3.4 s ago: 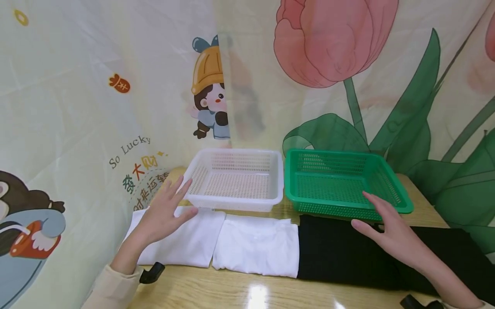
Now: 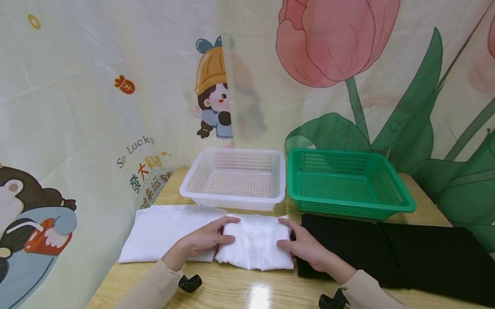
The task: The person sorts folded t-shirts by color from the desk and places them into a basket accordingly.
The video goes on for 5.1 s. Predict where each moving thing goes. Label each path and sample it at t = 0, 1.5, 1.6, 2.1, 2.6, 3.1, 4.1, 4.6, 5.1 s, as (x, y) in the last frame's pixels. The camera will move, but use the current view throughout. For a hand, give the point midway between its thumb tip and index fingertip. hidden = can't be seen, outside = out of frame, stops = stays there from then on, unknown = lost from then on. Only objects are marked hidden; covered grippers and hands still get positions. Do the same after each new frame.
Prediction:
folded white t-shirt: (256, 242) (231, 223) (229, 213) (230, 173) (232, 173) (234, 173) (235, 179) (235, 182) (235, 183)
left hand: (236, 230) (205, 211) (202, 203) (206, 164) (212, 166) (216, 167) (218, 175) stops
right hand: (275, 232) (260, 215) (258, 206) (254, 166) (253, 167) (253, 170) (254, 176) stops

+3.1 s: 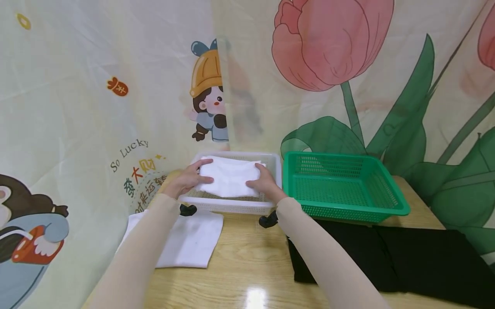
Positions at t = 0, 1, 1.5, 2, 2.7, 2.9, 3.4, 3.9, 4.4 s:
folded white t-shirt: (230, 177) (231, 183) (231, 185) stops
left hand: (211, 171) (214, 178) (213, 182) (213, 180) (205, 163) (193, 164) (158, 191) (136, 219) (135, 230)
right hand: (249, 173) (250, 179) (250, 182) (249, 181) (245, 161) (245, 165) (250, 201) (242, 224) (228, 233)

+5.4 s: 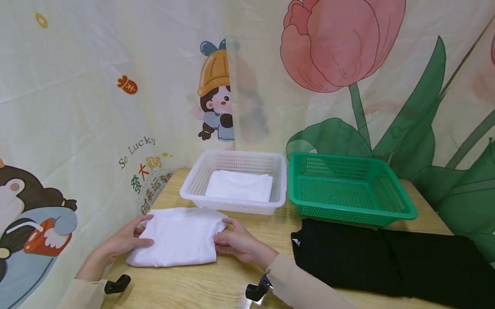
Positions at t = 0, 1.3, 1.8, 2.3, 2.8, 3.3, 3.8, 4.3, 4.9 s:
folded white t-shirt: (179, 237) (182, 241) (188, 236) (192, 223) (217, 189) (234, 177) (234, 178) stops
left hand: (149, 229) (158, 233) (163, 225) (161, 210) (185, 177) (210, 165) (213, 168) (216, 171) (217, 174)
right hand: (215, 230) (205, 233) (215, 227) (222, 214) (245, 183) (258, 171) (255, 172) (253, 175) (254, 178)

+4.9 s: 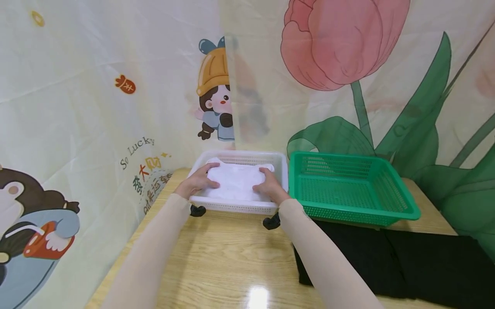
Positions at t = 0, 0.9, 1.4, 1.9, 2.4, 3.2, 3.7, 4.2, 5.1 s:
left hand: (217, 175) (217, 180) (218, 181) (217, 174) (226, 168) (283, 229) (297, 238) (303, 239) (293, 238)
right hand: (255, 179) (253, 181) (254, 181) (256, 173) (287, 175) (388, 227) (389, 244) (384, 246) (373, 245)

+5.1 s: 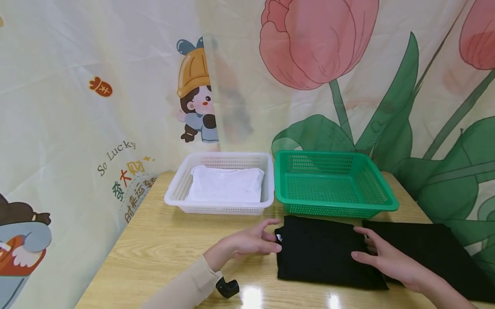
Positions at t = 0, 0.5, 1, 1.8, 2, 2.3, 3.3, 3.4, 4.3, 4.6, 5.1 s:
folded black t-shirt: (325, 251) (322, 252) (320, 253) (334, 238) (339, 224) (341, 189) (329, 181) (328, 181) stops
left hand: (279, 236) (285, 238) (294, 240) (306, 229) (311, 216) (317, 181) (307, 174) (307, 175) (307, 177) stops
right hand: (355, 238) (354, 240) (340, 243) (358, 223) (364, 208) (363, 176) (345, 172) (344, 173) (341, 176) (340, 179) (341, 182)

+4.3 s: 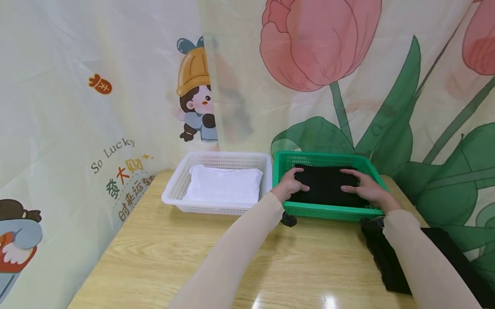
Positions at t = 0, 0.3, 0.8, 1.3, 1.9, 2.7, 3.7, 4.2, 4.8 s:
folded black t-shirt: (393, 263) (393, 263) (393, 263) (393, 263) (393, 263) (393, 263) (393, 263) (393, 263) (408, 264)
left hand: (305, 179) (305, 180) (306, 182) (305, 183) (305, 180) (314, 170) (362, 244) (367, 252) (370, 250)
right hand: (340, 179) (339, 181) (340, 184) (340, 186) (341, 182) (360, 171) unknown

